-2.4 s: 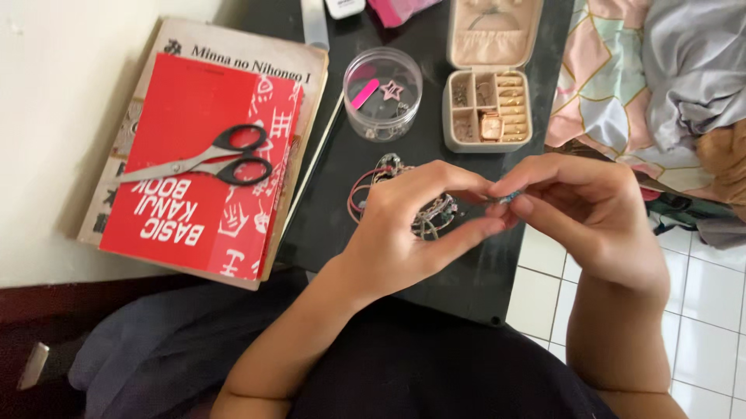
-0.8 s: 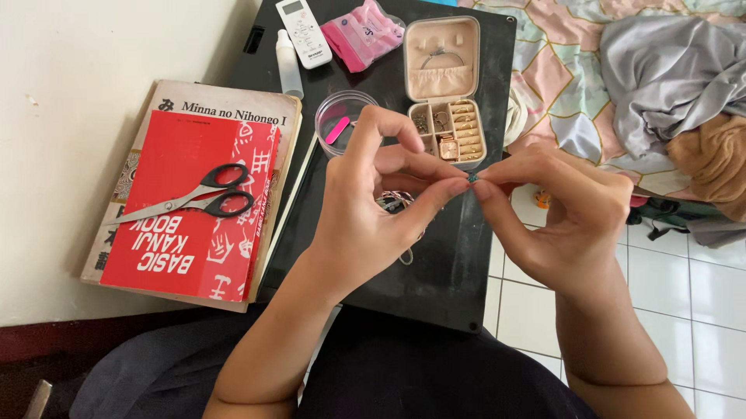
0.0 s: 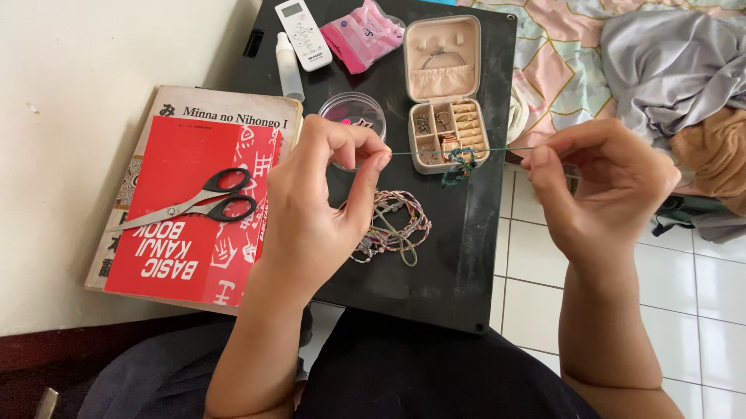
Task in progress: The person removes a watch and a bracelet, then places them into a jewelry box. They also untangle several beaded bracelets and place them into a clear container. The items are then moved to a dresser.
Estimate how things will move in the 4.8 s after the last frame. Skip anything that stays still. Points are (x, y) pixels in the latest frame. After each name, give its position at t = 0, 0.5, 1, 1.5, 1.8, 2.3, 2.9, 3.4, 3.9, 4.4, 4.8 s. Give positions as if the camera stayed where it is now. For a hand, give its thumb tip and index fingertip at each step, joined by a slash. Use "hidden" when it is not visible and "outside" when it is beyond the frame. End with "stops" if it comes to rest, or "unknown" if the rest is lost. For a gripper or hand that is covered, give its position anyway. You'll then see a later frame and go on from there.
teal beaded cord bracelet: (459, 165) (454, 177) (488, 180) (506, 193) (494, 197) (465, 221) (474, 220) stops
white beaded bracelet with mint string: hidden hidden hidden hidden hidden hidden hidden hidden hidden (359, 215) (392, 175)
pink-yellow braided bracelet with tassels: (402, 218) (402, 218) (402, 218) (402, 218) (402, 218) (402, 218) (402, 218) (407, 218) (410, 214) (405, 233) (401, 246)
grey-green braided bracelet: (402, 242) (402, 242) (402, 242) (402, 242) (402, 242) (402, 242) (402, 242) (407, 235) (393, 227) (410, 263) (410, 263)
left hand: (380, 152)/(351, 159) (433, 149)/(413, 156) (458, 190)/(473, 178) (468, 199)/(461, 188) (458, 196)/(461, 192) (454, 228)/(444, 220) (355, 231)/(349, 218) (370, 244)/(362, 236) (403, 245)/(383, 235) (352, 225)/(370, 244) (351, 175)/(378, 197)
right hand: (539, 145)/(544, 145) (480, 178)/(466, 153) (479, 190)/(487, 182) (536, 183)/(528, 195) (531, 184)/(522, 193) (472, 222)/(475, 209) (461, 250)/(460, 229) (420, 225)/(424, 211) (414, 213)/(419, 203) (416, 216)/(400, 177) (443, 216)/(429, 195)

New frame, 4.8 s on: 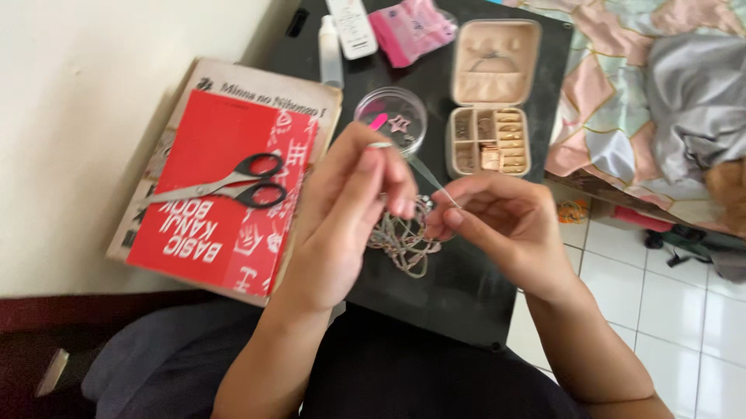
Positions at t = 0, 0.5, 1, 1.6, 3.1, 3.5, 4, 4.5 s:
white beaded bracelet with mint string: (410, 163) (479, 200) (499, 205) (496, 207) (510, 204) (516, 200) (495, 190) (472, 210)
left hand: (371, 151)/(393, 179) (458, 201)/(471, 195) (483, 210)/(483, 191) (486, 200)/(457, 192) (421, 116)/(394, 134) (410, 113)/(384, 129) (434, 159)/(408, 162) (420, 255)/(423, 241)
right hand: (450, 216)/(441, 193) (486, 208)/(502, 195) (496, 218)/(517, 196) (509, 207)/(520, 199) (675, 290)/(660, 294) (688, 304)/(670, 309) (590, 230)/(594, 228) (571, 218)/(574, 203)

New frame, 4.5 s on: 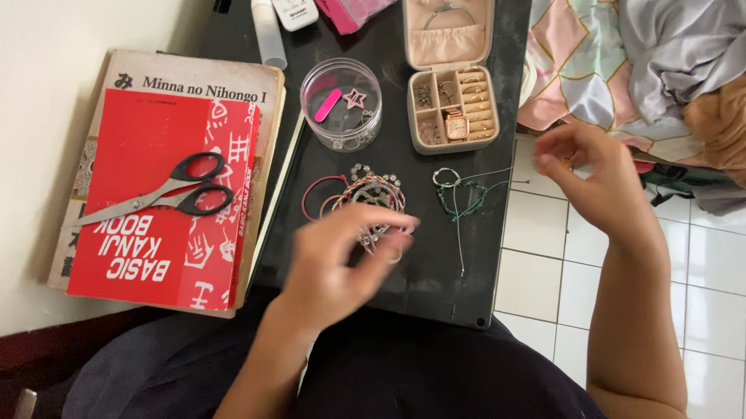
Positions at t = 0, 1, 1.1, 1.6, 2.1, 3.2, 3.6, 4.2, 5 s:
pink-yellow braided bracelet with tassels: (375, 198) (369, 214) (379, 215) (385, 176) (400, 230) (387, 267) stops
grey-green braided bracelet: (383, 242) (374, 245) (380, 239) (366, 196) (356, 212) (293, 266) stops
blue-grey braided bracelet: hidden (375, 224) (382, 224) (373, 188) (394, 236) (356, 255) stops
pink cord bracelet with charms: (326, 198) (326, 198) (326, 198) (327, 197) (340, 198) (340, 207) (356, 157) (346, 131) (346, 145)
left hand: (401, 236)/(400, 220) (304, 228)/(307, 210) (317, 230)/(319, 206) (379, 251)/(352, 222) (366, 232)/(353, 223) (336, 217)/(323, 217) (331, 157)/(300, 167) (357, 135)/(321, 127) (339, 161)/(332, 150)
right hand: (540, 158)/(540, 143) (403, 190)/(390, 175) (411, 188)/(397, 174) (425, 137)/(423, 126) (437, 208)/(436, 203) (392, 210)/(382, 171) (363, 209)/(358, 165) (375, 183)/(365, 177) (489, 96)/(449, 96)

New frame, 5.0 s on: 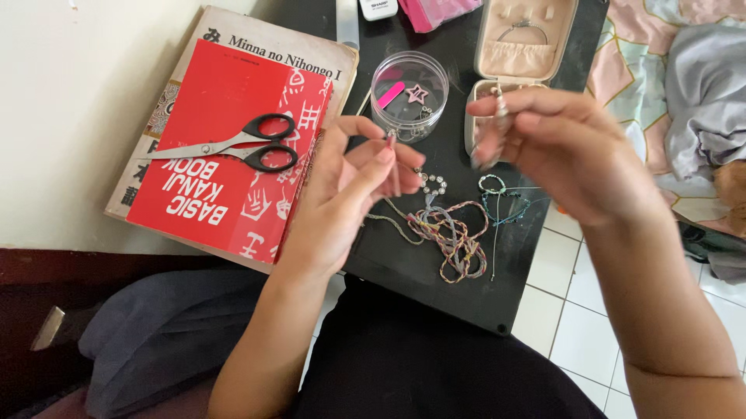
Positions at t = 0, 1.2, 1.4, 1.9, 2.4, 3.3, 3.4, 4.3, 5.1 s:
pink-yellow braided bracelet with tassels: (462, 253) (462, 253) (462, 253) (462, 253) (462, 253) (462, 253) (462, 253) (455, 274) (430, 215)
clear bead bracelet: (432, 185) (432, 185) (432, 185) (350, 186) (337, 158) (342, 88) (343, 92) (390, 148) (390, 148)
pink cord bracelet with charms: (390, 142) (318, 89) (307, 106) (382, 149) stops
left hand: (384, 152)/(379, 142) (321, 94)/(303, 60) (307, 112)/(299, 104) (271, 119)/(261, 109) (324, 160)/(315, 103) (322, 90)/(321, 74) (325, 96)/(328, 83) (395, 254)/(398, 234) (408, 233)/(403, 219)
right hand: (529, 121)/(493, 115) (342, 92)/(338, 74) (329, 108)/(329, 95) (365, 189)/(368, 173) (350, 148)/(338, 145) (367, 90)/(366, 80) (360, 95)/(358, 83) (441, 286)/(438, 250) (476, 189)/(460, 206)

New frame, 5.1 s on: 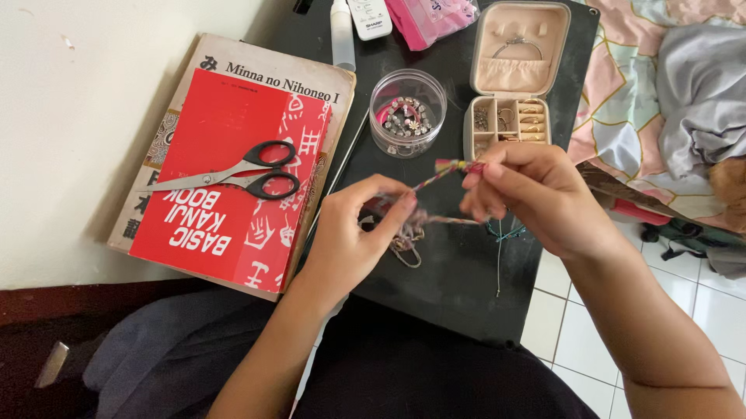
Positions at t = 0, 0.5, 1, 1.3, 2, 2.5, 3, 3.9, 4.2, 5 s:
pink-yellow braided bracelet with tassels: (441, 186) (447, 186) (442, 203) (450, 216) (446, 218) (453, 220) (440, 217) (460, 238) stops
pink-white twisted bracelet: (372, 169) (372, 169) (372, 169) (372, 169) (372, 169) (372, 169) (372, 169) (372, 169) (372, 169) (406, 173)
left hand: (415, 202)/(412, 188) (410, 186)/(420, 201) (440, 215)/(437, 194) (440, 195)/(449, 196) (423, 173)/(434, 195) (410, 168)/(410, 194) (391, 159)/(391, 187) (396, 264)/(400, 247) (365, 192)/(366, 175) (404, 185)/(399, 160)
right hand: (491, 166)/(472, 182) (499, 164)/(481, 183) (474, 210)/(466, 206) (467, 214)/(471, 193) (459, 223)/(472, 221) (504, 222)/(514, 222) (529, 232)/(529, 238) (470, 310)/(476, 294) (538, 216)/(534, 206) (419, 173)/(415, 167)

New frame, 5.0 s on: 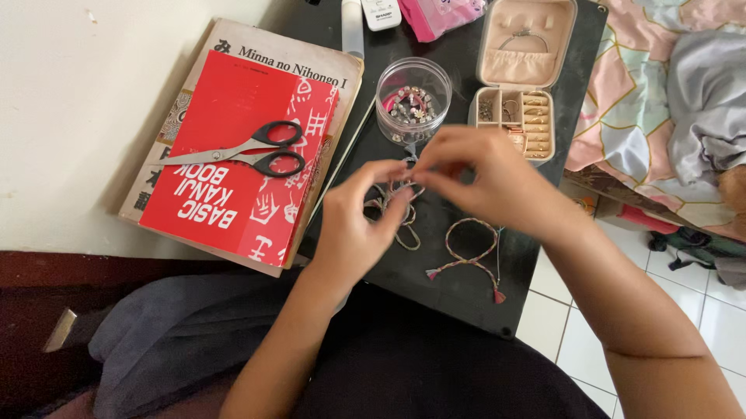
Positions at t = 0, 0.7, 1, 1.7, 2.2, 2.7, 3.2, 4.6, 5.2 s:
pink-white twisted bracelet: (403, 186) (432, 170) (419, 173) (442, 184) (448, 193) (441, 206) (433, 205) (440, 235) (446, 227)
left hand: (408, 193)/(402, 168) (397, 170)/(408, 143) (441, 207)/(420, 151) (441, 197)/(440, 202) (421, 174)/(433, 196) (440, 197)/(432, 201) (423, 181)/(423, 200) (410, 189)/(400, 208) (379, 181)/(384, 197)
right hand: (423, 181)/(419, 175) (475, 149)/(465, 162) (467, 157)/(458, 162) (460, 194)/(476, 158) (460, 209)/(448, 184) (452, 222)/(464, 204) (449, 206)/(448, 193) (489, 229)/(497, 235) (499, 233)/(506, 240)

